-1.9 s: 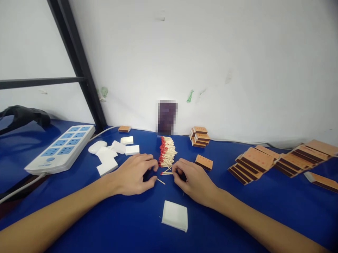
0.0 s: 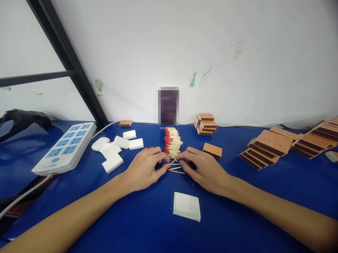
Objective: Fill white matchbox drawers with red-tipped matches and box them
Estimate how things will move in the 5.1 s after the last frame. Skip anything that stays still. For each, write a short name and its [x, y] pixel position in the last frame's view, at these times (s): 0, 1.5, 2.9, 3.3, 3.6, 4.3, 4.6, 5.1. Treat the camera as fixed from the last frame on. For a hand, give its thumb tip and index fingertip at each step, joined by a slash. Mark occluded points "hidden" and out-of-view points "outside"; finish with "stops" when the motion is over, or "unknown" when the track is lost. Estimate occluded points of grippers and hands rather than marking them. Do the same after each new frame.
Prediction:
left hand: [170, 164]/[169, 164] [171, 165]/[170, 167] [162, 164]/[172, 163] [160, 168]/[173, 167] [161, 169]/[174, 170] [164, 169]/[173, 169] [164, 169]/[172, 171] [160, 160]/[168, 158]
right hand: [182, 161]/[176, 162] [183, 165]/[173, 165] [180, 158]/[180, 158] [180, 160]/[180, 163] [181, 162]/[181, 165] [178, 172]/[180, 167] [176, 171]/[180, 169] [181, 162]/[182, 167]

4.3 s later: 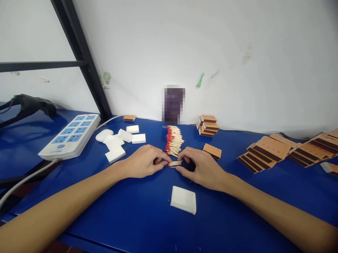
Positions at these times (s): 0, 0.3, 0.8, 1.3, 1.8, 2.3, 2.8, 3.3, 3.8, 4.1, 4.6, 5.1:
left hand: [165, 163]/[173, 164] [164, 163]/[172, 166] [161, 155]/[169, 153] [164, 154]/[166, 155] [163, 155]/[167, 157] [163, 156]/[168, 154] [162, 157]/[168, 155] [164, 157]/[170, 155] [165, 158]/[170, 156] [165, 158]/[169, 158] [168, 158]/[167, 160] [168, 160]/[169, 160]
right hand: [177, 167]/[180, 162] [176, 166]/[180, 164] [182, 158]/[181, 163] [179, 157]/[180, 161] [181, 160]/[181, 162] [181, 160]/[178, 163] [180, 159]/[172, 157] [180, 159]/[172, 155] [180, 160]/[172, 156] [180, 161]/[173, 158] [181, 159]/[176, 159] [181, 162]/[178, 164]

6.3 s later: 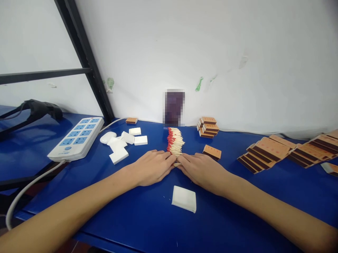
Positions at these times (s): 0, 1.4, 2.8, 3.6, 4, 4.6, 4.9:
white matchbox drawer: [184, 199] [184, 199] [186, 199] [183, 189] stops
small bunch of red-tipped matches: [176, 164] [185, 192] [185, 196] [182, 189] stops
left hand: [175, 167]/[171, 166] [179, 193]/[175, 193] [177, 199]/[178, 193] [168, 158]/[170, 157] [169, 159]/[173, 156] [168, 159]/[172, 156] [168, 160]/[170, 158]
right hand: [180, 166]/[183, 167] [189, 195]/[200, 205] [197, 197]/[205, 195] [184, 182]/[184, 174] [186, 157]/[186, 162] [183, 158]/[183, 160] [183, 158]/[181, 160]

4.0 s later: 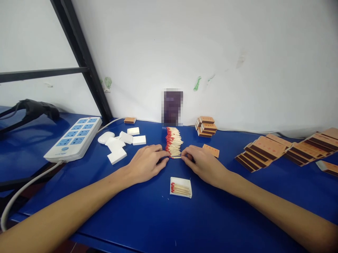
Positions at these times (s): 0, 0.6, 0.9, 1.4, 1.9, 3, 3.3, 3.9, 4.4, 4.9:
small bunch of red-tipped matches: [175, 157] [174, 158] [173, 157] [174, 157] [174, 158] [173, 161] [174, 161] [174, 164] [174, 165] [179, 186]
left hand: [167, 159]/[171, 156] [166, 159]/[170, 156] [166, 159]/[168, 158] [166, 159]/[169, 154] [166, 159]/[171, 155] [172, 163]/[172, 159] [171, 162]/[172, 163] [170, 163]/[169, 164] [172, 164]/[167, 166] [172, 189]/[172, 190]
right hand: [184, 156]/[184, 161] [181, 158]/[181, 160] [181, 157]/[179, 160] [181, 158]/[179, 160] [181, 158]/[177, 157] [180, 160]/[177, 163] [179, 160]/[180, 164] [180, 164]/[182, 166] [180, 165]/[182, 166] [189, 189]/[198, 198]

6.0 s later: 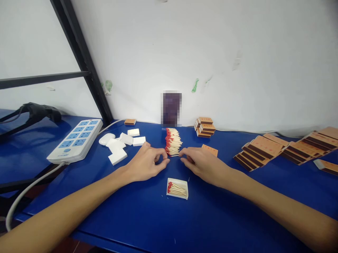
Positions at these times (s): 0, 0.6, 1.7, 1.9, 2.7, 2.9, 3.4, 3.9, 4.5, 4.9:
small bunch of red-tipped matches: hidden [174, 155] [175, 157] [174, 157] [174, 159] stops
left hand: [170, 159]/[166, 163] [166, 160]/[170, 154] [164, 159]/[171, 154] [164, 159]/[170, 154] [165, 159]/[171, 157] [165, 160]/[170, 159] stops

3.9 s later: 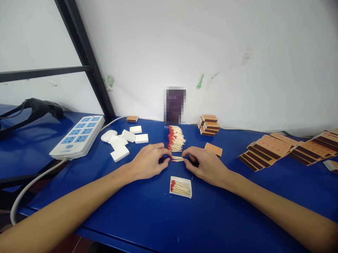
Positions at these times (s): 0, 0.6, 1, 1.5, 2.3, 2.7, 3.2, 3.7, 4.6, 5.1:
white matchbox drawer: [181, 187] [181, 187] [181, 187] [181, 187] [181, 187] [181, 187] [181, 187] [182, 188] [181, 175] [182, 175]
small bunch of red-tipped matches: [180, 188] [180, 188] [180, 188] [180, 188] [180, 188] [180, 188] [180, 188] [181, 189] [181, 176] [181, 176]
small bunch of red-tipped matches: [180, 186] [180, 186] [180, 186] [180, 186] [180, 186] [180, 186] [180, 186] [181, 187] [181, 175] [181, 175]
small bunch of red-tipped matches: [177, 159] [177, 159] [177, 159] [178, 164] [177, 166] [178, 164] [181, 184] [181, 185] [181, 173] [181, 173]
left hand: [170, 159]/[172, 157] [171, 160]/[172, 157] [172, 160]/[174, 158] [175, 163]/[173, 163] [176, 166]/[171, 167] [175, 165]/[171, 167] [176, 179]/[172, 181] [178, 198]/[173, 178] [177, 183]/[176, 172] [178, 182]/[175, 173]
right hand: [187, 159]/[184, 160] [187, 162]/[187, 164] [183, 160]/[180, 158] [185, 166]/[188, 169] [183, 165]/[188, 170] [182, 164]/[187, 168] [187, 178]/[198, 186] [187, 182]/[192, 183] [184, 167]/[190, 175] [182, 169]/[187, 175]

